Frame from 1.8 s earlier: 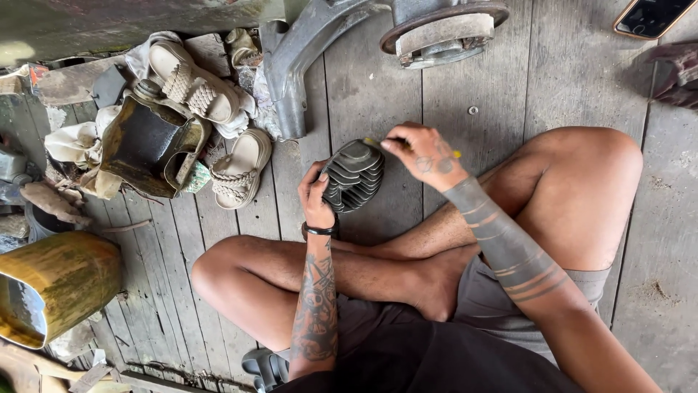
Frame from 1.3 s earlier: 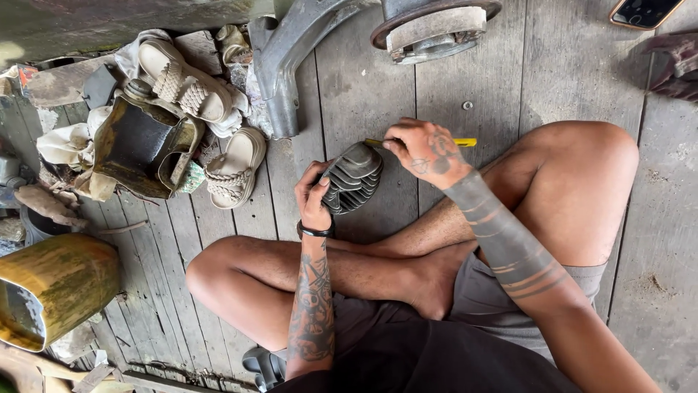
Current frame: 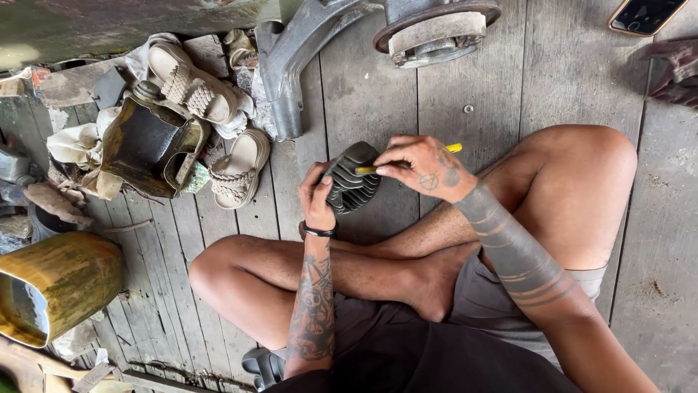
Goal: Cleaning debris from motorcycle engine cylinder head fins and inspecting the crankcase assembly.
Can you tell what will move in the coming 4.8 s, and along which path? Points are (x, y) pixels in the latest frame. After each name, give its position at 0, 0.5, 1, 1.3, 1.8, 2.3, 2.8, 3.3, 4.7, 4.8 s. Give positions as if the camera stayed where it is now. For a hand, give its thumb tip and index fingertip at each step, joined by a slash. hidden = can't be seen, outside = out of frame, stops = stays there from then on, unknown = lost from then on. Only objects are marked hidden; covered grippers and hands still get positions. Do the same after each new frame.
black finned cylinder head: (352, 178) (355, 174) (348, 169) (345, 168) (339, 168) (334, 165) (348, 159) (349, 161) (358, 171) (357, 170)
yellow-handled wire brush: (408, 159) (444, 142) (408, 154) (405, 161) (421, 142) (419, 146) (409, 150) (412, 152) (400, 160) (403, 148)
left hand: (329, 177)/(342, 170) (329, 172)/(343, 162) (315, 168)/(331, 156) (311, 164)/(325, 156) (305, 166)/(321, 157) (313, 153)/(297, 163) (350, 169)/(347, 167) (359, 177)/(346, 179) (362, 194)/(326, 140) (366, 194)/(328, 137)
right hand: (380, 165)/(378, 168) (410, 148)/(411, 147) (383, 164)/(385, 160) (379, 175)/(383, 165) (396, 154)/(403, 148) (394, 150)/(398, 144) (396, 156)/(399, 150) (393, 156)/(396, 148) (379, 165)/(376, 162) (385, 147)/(385, 145)

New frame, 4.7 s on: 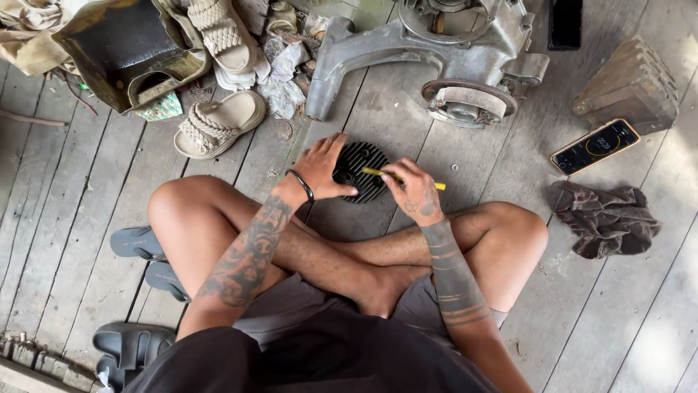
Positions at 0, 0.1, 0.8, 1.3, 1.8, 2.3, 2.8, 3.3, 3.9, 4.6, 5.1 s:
yellow-handled wire brush: (402, 178) (406, 172) (402, 166) (419, 164) (421, 160) (413, 163) (408, 166) (420, 165) (414, 162) (430, 160) (415, 161)
left hand: (356, 192)/(345, 135) (360, 194)/(348, 133) (373, 191)/(361, 132) (371, 198)/(360, 134) (370, 196)/(365, 128) stops
right hand: (384, 175)/(382, 172) (392, 164)/(392, 162) (385, 158)/(386, 159) (398, 149)/(400, 153) (403, 154)/(407, 154) (399, 157)/(401, 157) (393, 162)/(396, 161) (402, 158)/(405, 158) (395, 155)/(398, 157) (410, 154)/(414, 154) (392, 155)/(395, 158)

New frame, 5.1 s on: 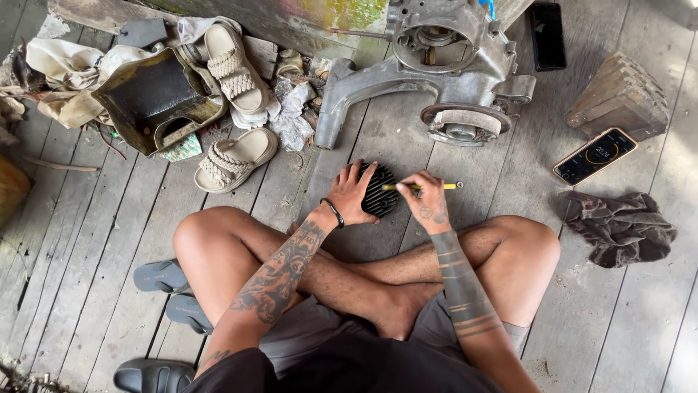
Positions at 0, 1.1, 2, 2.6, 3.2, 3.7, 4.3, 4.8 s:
right hand: (398, 182)/(401, 185) (411, 178)/(417, 178) (402, 181)/(406, 182) (401, 181)/(403, 182) (400, 181)/(402, 183) (408, 179)/(410, 181) (408, 179)/(411, 181) (402, 182)/(403, 184)

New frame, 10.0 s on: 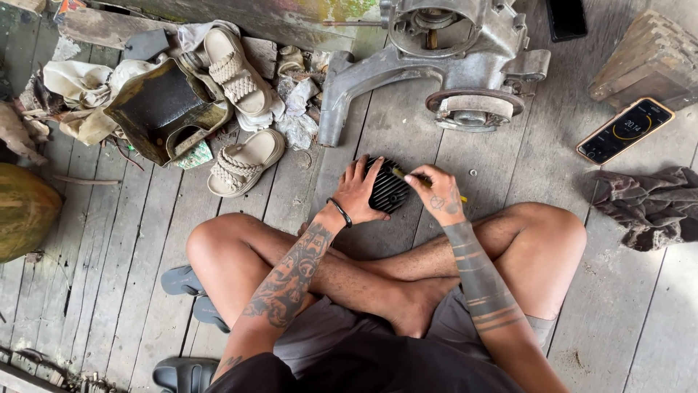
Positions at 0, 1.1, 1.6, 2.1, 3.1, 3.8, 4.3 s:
black finned cylinder head: (385, 186) (385, 184) (384, 185) (385, 185) (383, 185) (385, 187) (424, 196)
yellow-handled wire brush: (430, 184) (437, 181) (430, 183) (439, 182) (437, 183) (451, 170) (562, 182)
left hand: (386, 219)/(380, 157) (386, 219)/(380, 157) (387, 219)/(380, 158) (387, 219)/(380, 156) (385, 219)/(378, 157) (384, 218)/(379, 158) (419, 226)/(413, 164)
right hand: (408, 177)/(412, 178) (415, 170)/(419, 170) (409, 174)/(413, 174) (419, 171)/(423, 172) (416, 172)/(418, 173) (441, 163)/(442, 163) (575, 164)/(567, 168)

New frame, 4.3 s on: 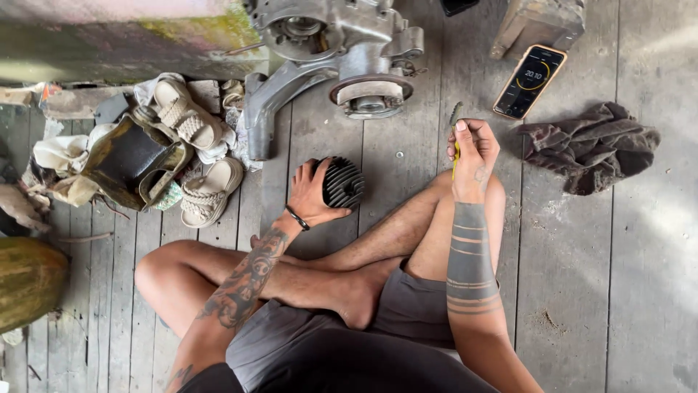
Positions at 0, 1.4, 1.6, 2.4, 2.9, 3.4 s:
black finned cylinder head: (339, 183) (442, 135) stops
yellow-handled wire brush: (456, 142) (464, 127) (429, 104) (390, 95) (384, 112) (394, 131)
silver engine crankcase: (338, 55) (338, 55) (338, 55) (331, 81) (323, 103) (321, 117)
left hand: (350, 214)/(331, 157) (335, 165)/(335, 148) (267, 136)/(236, 128) (277, 161)/(263, 164) (303, 205)/(286, 214) (250, 220)/(249, 227)
right hand: (461, 122)/(456, 127) (476, 110)/(465, 112) (406, 101)/(418, 93) (367, 108)/(378, 76) (355, 116)/(374, 82) (366, 129)/(399, 94)

